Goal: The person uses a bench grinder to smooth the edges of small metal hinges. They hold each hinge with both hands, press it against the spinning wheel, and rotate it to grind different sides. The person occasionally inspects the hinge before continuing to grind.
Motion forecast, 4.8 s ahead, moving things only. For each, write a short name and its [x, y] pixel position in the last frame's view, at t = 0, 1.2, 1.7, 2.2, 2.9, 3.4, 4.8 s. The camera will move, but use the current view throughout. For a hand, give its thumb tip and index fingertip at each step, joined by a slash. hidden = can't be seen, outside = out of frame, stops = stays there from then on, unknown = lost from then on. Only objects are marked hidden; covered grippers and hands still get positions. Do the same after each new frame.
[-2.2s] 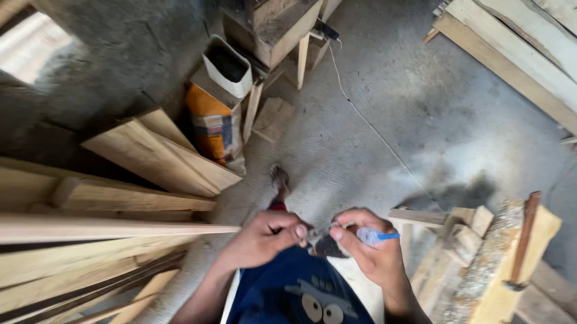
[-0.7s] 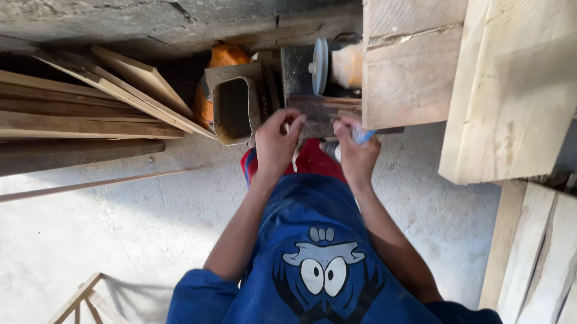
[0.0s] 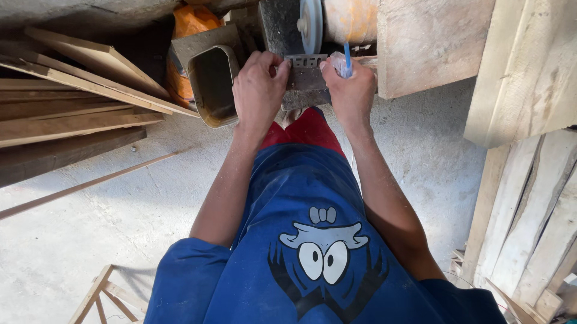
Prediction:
slotted metal hinge plate: [306, 61] [331, 60] [311, 60] [306, 61] [300, 62] [302, 62] [322, 60]
paintbrush with blue plastic-wrapped handle: [341, 66] [364, 61] [346, 61] [341, 61] [336, 62] [339, 63] [357, 61]
left hand: [286, 62]/[279, 68] [312, 61]/[304, 69] [292, 59]/[286, 67] [286, 61]/[280, 67] [278, 61]/[276, 64] [281, 60]/[278, 62] [303, 58]/[299, 65]
right hand: [325, 62]/[328, 62] [351, 60]/[354, 63] [332, 59]/[334, 68] [326, 59]/[327, 72] [320, 59]/[322, 73] [322, 57]/[328, 70] [342, 57]/[344, 66]

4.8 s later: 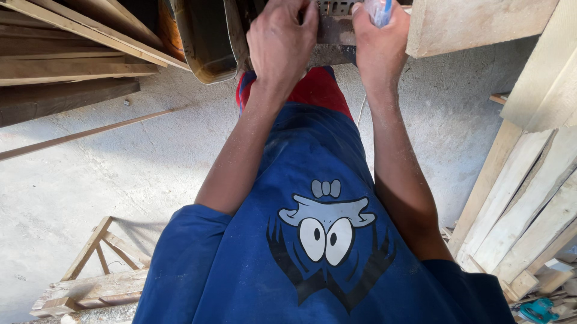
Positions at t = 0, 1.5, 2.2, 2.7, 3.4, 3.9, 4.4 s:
paintbrush with blue plastic-wrapped handle: [379, 12] [359, 16] [358, 16] [359, 19] hidden hidden hidden
left hand: [313, 1]/[307, 10] [286, 3]/[279, 23] [284, 3]/[276, 25] [282, 7]/[277, 20] [280, 15]/[276, 28] [278, 19]/[277, 30] [281, 27]/[281, 33]
right hand: [360, 6]/[362, 17] [339, 2]/[346, 19] [338, 2]/[344, 23] [338, 4]/[349, 22] [332, 11]/[345, 21] [339, 16]/[353, 16] [343, 19]/[357, 18]

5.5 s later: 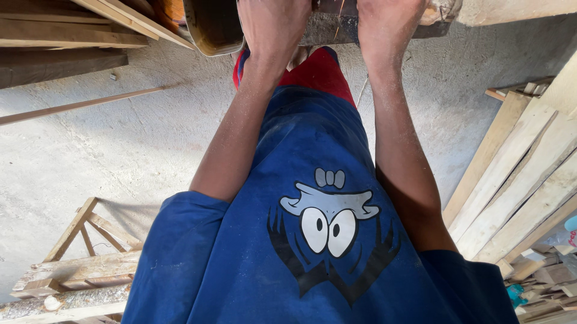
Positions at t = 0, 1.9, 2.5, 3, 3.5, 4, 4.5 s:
slotted metal hinge plate: hidden hidden hidden hidden hidden [267, 173] [252, 223]
paintbrush with blue plastic-wrapped handle: hidden hidden hidden hidden outside [347, 186] [317, 200]
left hand: outside/[299, 0] outside/[311, 11] outside/[328, 3] outside/[310, 3] unknown

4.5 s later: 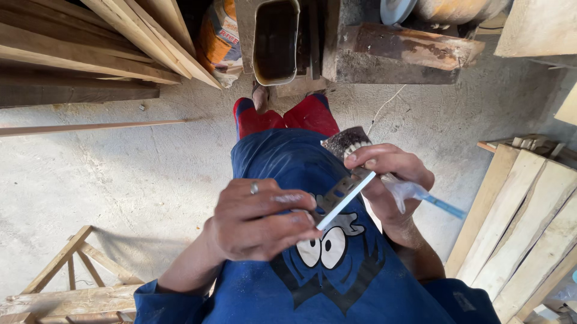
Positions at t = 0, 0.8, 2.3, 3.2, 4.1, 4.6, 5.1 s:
slotted metal hinge plate: [343, 197] [321, 183] [263, 208] [264, 222] [320, 188] [316, 175] [311, 162]
paintbrush with blue plastic-wrapped handle: [394, 183] [354, 176] [345, 266] [345, 283] [381, 216] [381, 211] [379, 206]
left hand: [317, 232]/[305, 219] [326, 253]/[303, 219] [233, 182]/[226, 171] [240, 194]/[233, 182] [292, 178]/[267, 175] [314, 170]/[269, 158] [318, 168]/[275, 142]
right hand: [357, 176]/[373, 164] [332, 165]/[328, 153] [288, 260]/[301, 237] [283, 278]/[300, 254] [345, 202]/[357, 195] [342, 195]/[356, 185] [339, 186]/[355, 180]

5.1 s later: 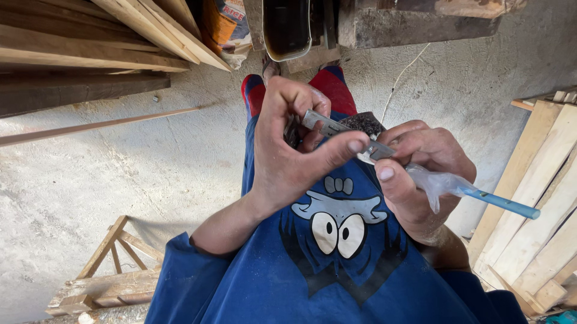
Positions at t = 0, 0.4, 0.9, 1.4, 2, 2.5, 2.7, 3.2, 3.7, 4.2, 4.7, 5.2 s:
slotted metal hinge plate: [347, 135] [370, 154] [344, 169] [358, 143] [426, 34] outside outside outside outside outside outside outside
paintbrush with blue plastic-wrapped handle: [429, 179] [429, 179] [405, 161] [415, 142] [473, 67] outside outside outside outside outside outside outside
left hand: [359, 142]/[306, 117] [357, 143]/[315, 127] [367, 161]/[366, 163] [364, 141]/[370, 144] [410, 29]/[399, 30] outside outside outside outside outside outside outside
right hand: [381, 160]/[397, 152] [389, 165]/[396, 153] [373, 157]/[375, 151] [388, 139]/[388, 132] [450, 51]/[453, 46] outside outside outside outside outside outside outside

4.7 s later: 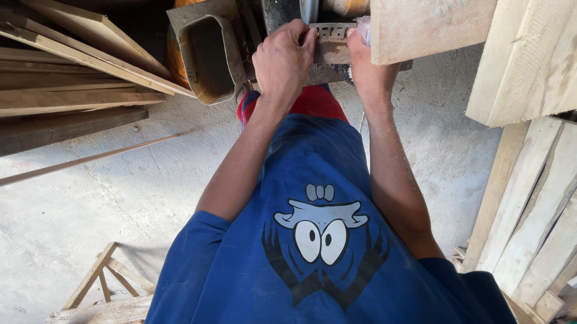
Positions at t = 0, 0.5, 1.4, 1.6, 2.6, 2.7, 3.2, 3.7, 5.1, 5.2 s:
slotted metal hinge plate: [333, 31] [326, 32] [306, 30] [297, 33] hidden hidden [253, 205] [244, 219] [234, 210] [225, 208]
paintbrush with blue plastic-wrapped handle: [364, 31] [359, 30] [343, 29] [330, 32] [336, 148] [334, 152] [320, 202] [310, 205] [310, 226] [307, 247]
left hand: [314, 29]/[305, 37] [306, 27]/[298, 34] [287, 27]/[281, 34] [276, 28]/[271, 33] [207, 78]/[200, 77] [207, 108]/[199, 111] [226, 231]/[214, 234] [216, 252]/[206, 252] [209, 234]/[193, 214] [191, 203]/[180, 184]
right hand: [353, 31]/[370, 21] [346, 31]/[360, 28] [332, 29]/[334, 35] [322, 30]/[324, 33] [306, 134]/[307, 124] [303, 138]/[306, 126] [281, 188]/[283, 177] [274, 201]/[278, 187] [280, 222]/[285, 202] [267, 245]/[278, 222]

